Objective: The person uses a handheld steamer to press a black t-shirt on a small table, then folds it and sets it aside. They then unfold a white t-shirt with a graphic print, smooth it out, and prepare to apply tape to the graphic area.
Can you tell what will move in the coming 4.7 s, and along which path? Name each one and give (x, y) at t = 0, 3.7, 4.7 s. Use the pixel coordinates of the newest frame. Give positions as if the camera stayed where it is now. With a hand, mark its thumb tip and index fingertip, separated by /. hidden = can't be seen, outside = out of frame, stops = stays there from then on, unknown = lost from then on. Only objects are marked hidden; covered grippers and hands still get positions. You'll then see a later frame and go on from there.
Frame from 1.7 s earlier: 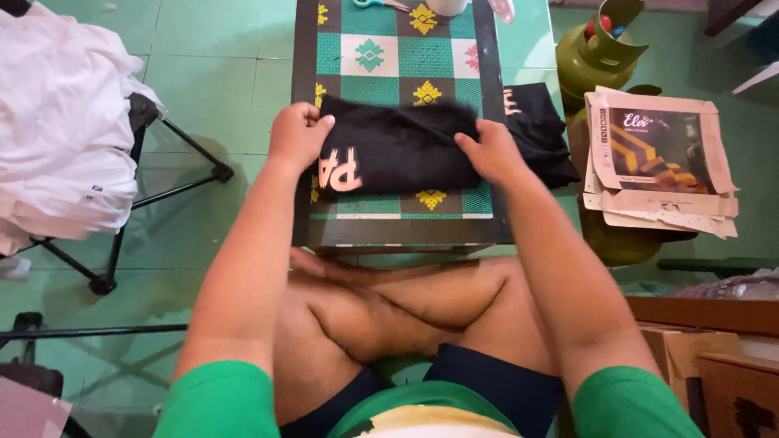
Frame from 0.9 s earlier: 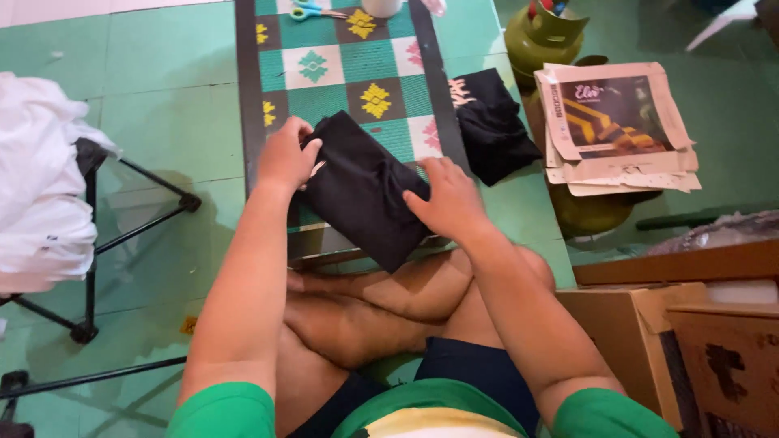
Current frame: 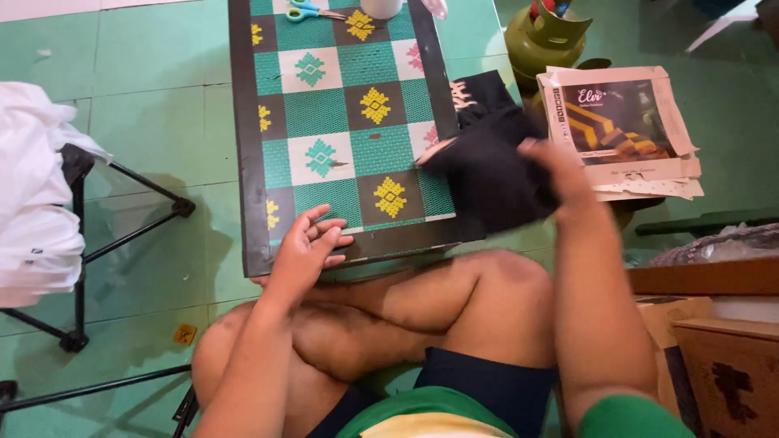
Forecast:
black t-shirt: (493, 173) hidden (481, 115)
white Papuan graphic t-shirt: hidden (301, 280) (319, 211)
right hand: (519, 144)/(522, 146) (409, 100)/(341, 81) (496, 217)/(499, 183)

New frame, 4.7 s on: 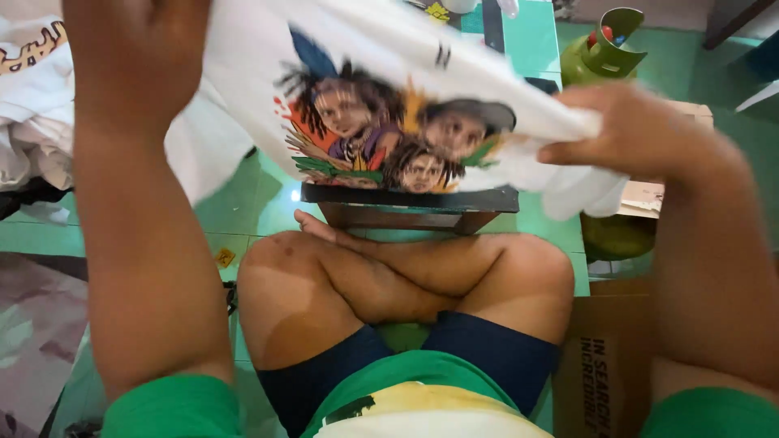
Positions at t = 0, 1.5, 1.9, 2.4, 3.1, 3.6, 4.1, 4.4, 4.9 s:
white Papuan graphic t-shirt: (389, 134) (408, 114) (411, 105) (411, 105) (412, 111) (410, 107) (414, 101) stops
right hand: (543, 160)/(550, 135) (537, 40)/(542, 57) (532, 68)/(537, 61) (503, 210)/(504, 210) (534, 189)/(533, 190) (525, 185)/(530, 188) (533, 149)/(529, 153) (527, 148)/(525, 153) (538, 156)/(539, 159)

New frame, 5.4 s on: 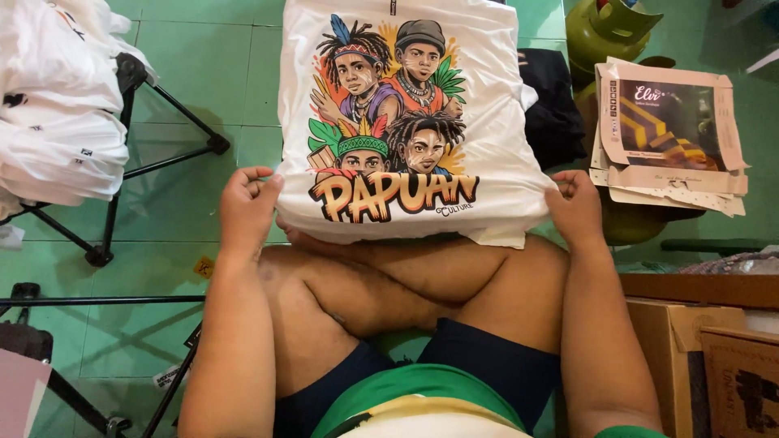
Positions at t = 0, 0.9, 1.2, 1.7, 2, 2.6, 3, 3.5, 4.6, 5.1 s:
white Papuan graphic t-shirt: (402, 119) (401, 120) (399, 114) (397, 123) (398, 126) (405, 139) (401, 129) stops
left hand: (277, 178)/(270, 173) (283, 177)/(283, 170) (275, 175)/(274, 166) (269, 189)/(272, 178) (271, 198)/(275, 190) (329, 44)/(324, 22) (318, 28)/(302, 3) (358, 178)/(344, 133) (269, 226)/(264, 231) (335, 100)/(322, 82)
right hand: (551, 190)/(556, 179) (555, 126)/(555, 132) (549, 198)/(551, 199) (494, 45)/(503, 42) (512, 24)/(513, 32) (523, 21)/(524, 16) (539, 217)/(540, 224) (518, 245)/(526, 246) (506, 230)/(518, 237) (497, 124)/(499, 121)

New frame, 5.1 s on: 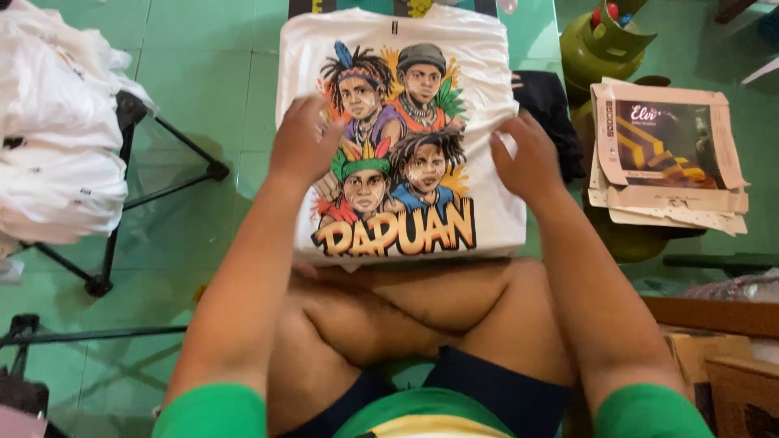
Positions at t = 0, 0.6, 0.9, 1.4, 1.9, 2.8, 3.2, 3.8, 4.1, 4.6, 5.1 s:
left hand: (344, 121)/(330, 103) (341, 53)/(320, 28) (372, 95)/(353, 66) (416, 266)/(421, 220) (409, 124)/(404, 102) (366, 84)/(346, 58) (320, 107)/(300, 77) (291, 213)/(290, 219) (284, 205)/(284, 210) (331, 79)/(321, 60) (326, 49)/(317, 30)
right hand: (495, 139)/(497, 135) (449, 65)/(464, 33) (445, 121)/(449, 79) (457, 263)/(461, 219) (421, 132)/(417, 108) (441, 65)/(463, 32) (488, 68)/(507, 48) (522, 195)/(529, 217) (525, 202)/(528, 221) (473, 81)/(475, 72) (456, 56)/(467, 24)

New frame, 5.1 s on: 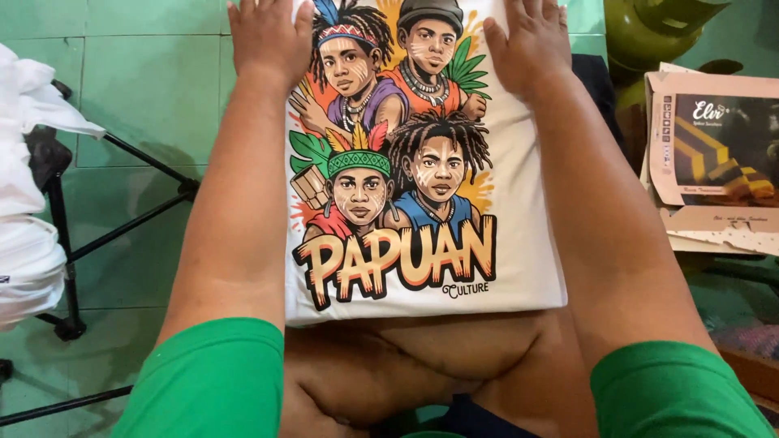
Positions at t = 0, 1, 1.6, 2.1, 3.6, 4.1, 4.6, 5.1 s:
roll of clear tape: hidden hidden hidden hidden (434, 399) (308, 309) (323, 319) (330, 318)
left hand: (308, 5)/outside (390, 163)/(364, 109) (386, 159)/(357, 105) (416, 194)/(406, 132) outside/(390, 383) (274, 337)/(260, 290) (310, 329)/(328, 273) (325, 329)/(334, 275)
right hand: (487, 21)/outside outside outside unknown

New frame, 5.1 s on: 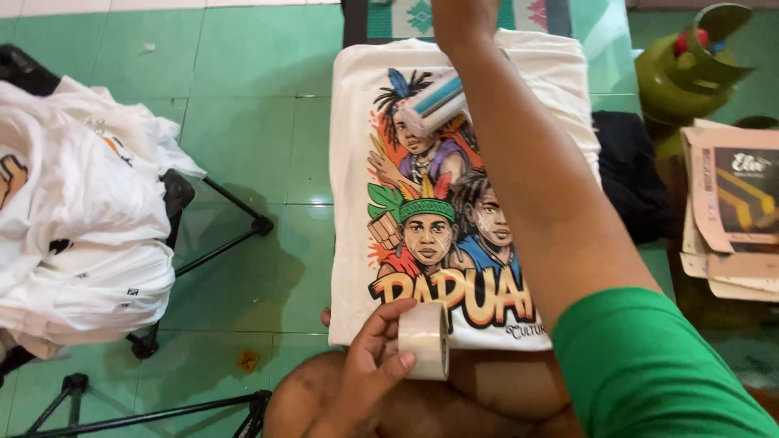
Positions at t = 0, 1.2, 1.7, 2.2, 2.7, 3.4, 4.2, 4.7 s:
roll of clear tape: (422, 341) outside outside (486, 420) (481, 426) (481, 425) outside (468, 351)
left hand: (412, 354)/(411, 305) outside/(471, 401) outside/(493, 398) (481, 437)/(482, 399) outside/(473, 393) outside/(479, 391) outside/(482, 401) (460, 371)/(447, 364)

